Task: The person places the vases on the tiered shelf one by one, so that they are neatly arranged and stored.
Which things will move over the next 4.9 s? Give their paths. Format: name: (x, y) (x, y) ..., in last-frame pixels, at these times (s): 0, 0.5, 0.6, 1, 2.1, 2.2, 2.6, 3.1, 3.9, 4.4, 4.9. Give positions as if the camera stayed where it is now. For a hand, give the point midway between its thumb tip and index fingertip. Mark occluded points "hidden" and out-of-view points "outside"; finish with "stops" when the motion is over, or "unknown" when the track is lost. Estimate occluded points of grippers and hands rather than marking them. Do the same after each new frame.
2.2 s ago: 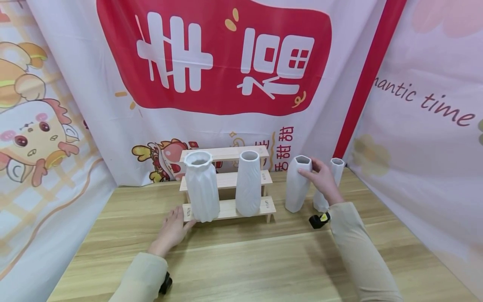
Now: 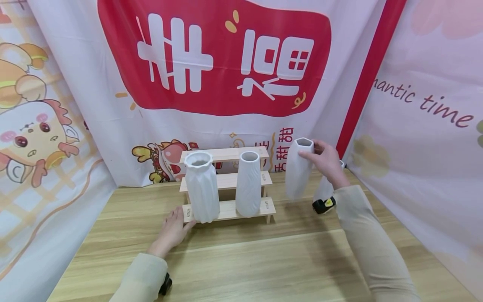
white faceted vase with pentagonal mouth: (299, 169) (296, 155) (295, 153) (287, 145) (256, 135) (253, 135) (243, 137) (227, 142) (214, 144) (207, 146) (205, 146)
right hand: (299, 146) (296, 132) (295, 130) (288, 120) (254, 112) (251, 111) (240, 113) (224, 116) (209, 121) (202, 127) (198, 129)

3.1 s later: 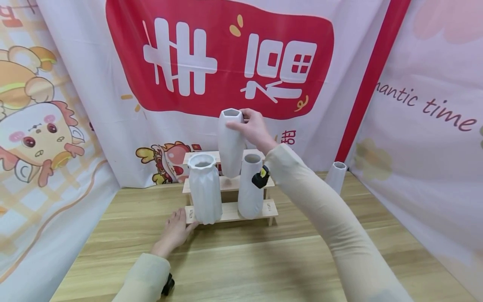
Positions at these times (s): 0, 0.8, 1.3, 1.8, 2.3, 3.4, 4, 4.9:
white faceted vase with pentagonal mouth: (231, 143) (217, 146) (211, 148) (208, 147) stops
right hand: (227, 118) (213, 123) (206, 129) (202, 130) (202, 130) (209, 128) (226, 123) (261, 128)

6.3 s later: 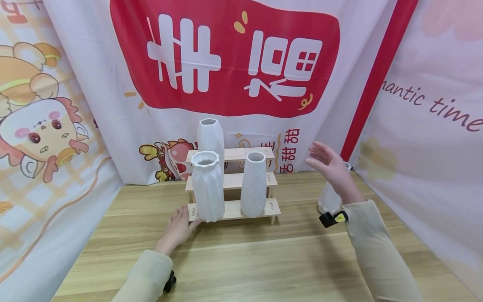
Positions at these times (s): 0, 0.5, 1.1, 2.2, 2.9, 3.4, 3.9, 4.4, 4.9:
slim white tapered vase with narrow mouth: (331, 193) (331, 193) (331, 193) (331, 193) (335, 187) (335, 188) (334, 188) (334, 188) (332, 182)
right hand: (304, 150) (316, 155) (330, 161) (345, 168) (338, 169) (337, 169) (336, 169) (335, 169) (333, 163)

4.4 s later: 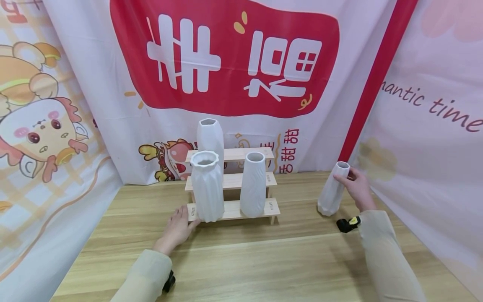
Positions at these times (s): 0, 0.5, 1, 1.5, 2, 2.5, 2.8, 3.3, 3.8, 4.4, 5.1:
slim white tapered vase with narrow mouth: (333, 189) (330, 183) (322, 173) (310, 165) (298, 159) (284, 155) (280, 154) (271, 154) (263, 149) (256, 147) (247, 149)
right hand: (335, 169) (332, 163) (322, 153) (309, 145) (295, 139) (281, 134) (275, 134) (266, 133) (258, 133) (250, 132) (243, 133)

